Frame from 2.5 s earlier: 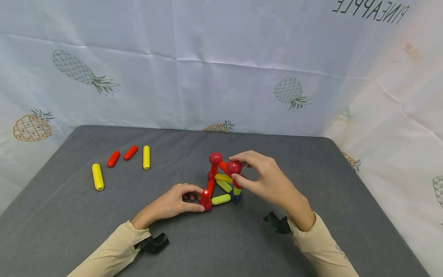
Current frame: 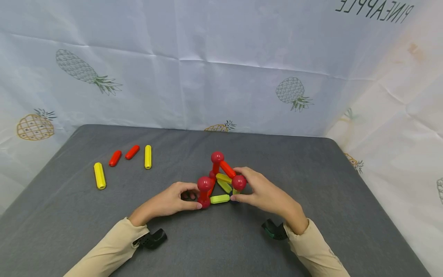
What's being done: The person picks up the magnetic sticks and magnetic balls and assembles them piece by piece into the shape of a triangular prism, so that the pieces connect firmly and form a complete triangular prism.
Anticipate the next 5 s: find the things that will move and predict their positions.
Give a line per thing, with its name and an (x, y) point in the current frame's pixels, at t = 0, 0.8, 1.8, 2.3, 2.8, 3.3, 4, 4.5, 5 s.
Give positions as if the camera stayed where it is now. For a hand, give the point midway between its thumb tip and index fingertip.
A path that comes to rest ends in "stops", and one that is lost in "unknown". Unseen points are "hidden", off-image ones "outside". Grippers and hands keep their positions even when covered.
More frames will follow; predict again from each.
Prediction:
long yellow magnetic stick: (148, 157) (148, 157) (149, 159) (150, 173) (157, 173) (166, 179) (173, 188) (182, 190) (185, 195)
left hand: (203, 203) (177, 175) (154, 168) (153, 167) (160, 171) (170, 170) (176, 187) (178, 194) (177, 198)
right hand: (231, 187) (233, 202) stops

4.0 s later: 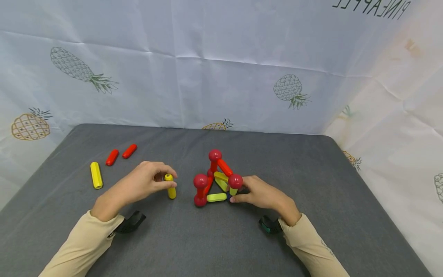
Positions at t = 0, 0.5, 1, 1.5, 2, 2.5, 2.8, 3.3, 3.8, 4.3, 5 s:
long yellow magnetic stick: (170, 186) (179, 188) (181, 193) (180, 198) (174, 197) (186, 207) (192, 209) (200, 214) (208, 206) (213, 201) (213, 197)
left hand: (173, 185) (175, 192) (174, 197) (173, 201) (169, 201) (181, 212) (187, 213) (194, 215) (205, 213) (210, 210) (204, 190)

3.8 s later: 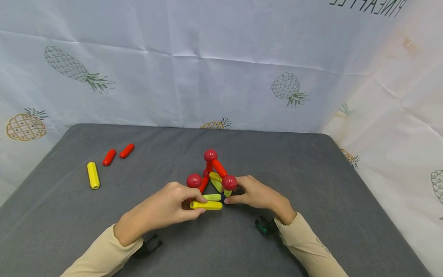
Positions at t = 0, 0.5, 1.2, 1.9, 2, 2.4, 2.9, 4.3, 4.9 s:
long yellow magnetic stick: (206, 205) (211, 200) (211, 196) (212, 190) stops
left hand: (202, 213) (208, 209) (202, 190) (200, 187) (199, 187) (192, 186) (182, 177) (143, 155) (135, 151)

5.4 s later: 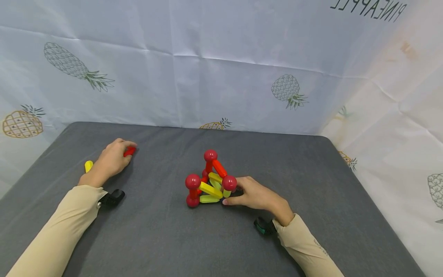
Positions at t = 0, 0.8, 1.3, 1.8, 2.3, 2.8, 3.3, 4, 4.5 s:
short red magnetic stick: (129, 152) (139, 152) (148, 151) (159, 151) (170, 154) (184, 159) (197, 164) (211, 175) (213, 180)
left hand: (130, 151) (139, 153) (149, 152) (159, 152) (170, 155) (185, 159) (200, 166) (214, 178) (216, 183)

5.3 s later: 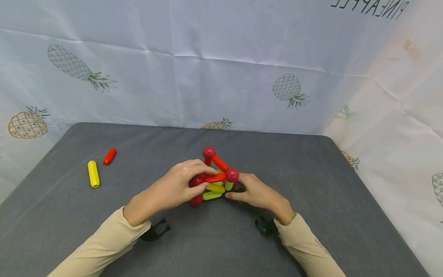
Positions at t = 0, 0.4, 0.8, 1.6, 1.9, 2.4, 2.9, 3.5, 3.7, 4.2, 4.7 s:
red magnetic ball: (197, 181) (200, 180) (208, 179) (207, 179) (207, 179) (209, 182) (213, 185) stops
long yellow magnetic stick: (215, 188) (216, 183) (221, 180) stops
short red magnetic stick: (215, 178) (217, 174) (223, 170) stops
left hand: (211, 182) (205, 184) (198, 180) (179, 168) (168, 163) (144, 151) (123, 152) (109, 158) (104, 160) (97, 165) (96, 167)
right hand: (224, 193) (227, 188) (233, 184) (214, 206) stops

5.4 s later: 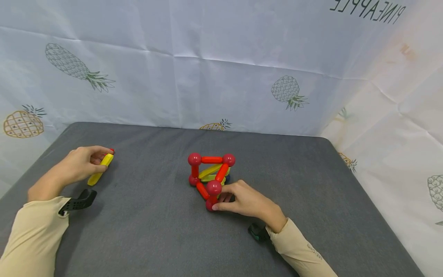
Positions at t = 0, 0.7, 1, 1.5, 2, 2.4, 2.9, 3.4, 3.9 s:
red magnetic ball: (214, 188) (219, 185) stops
long yellow magnetic stick: (100, 169) (122, 169) (129, 168) (146, 170) (144, 172) (155, 173) (170, 180) (183, 186) (196, 193)
left hand: (105, 162) (126, 162) (133, 162) (143, 169) (143, 175) (153, 178) (167, 185) (182, 191) (196, 198)

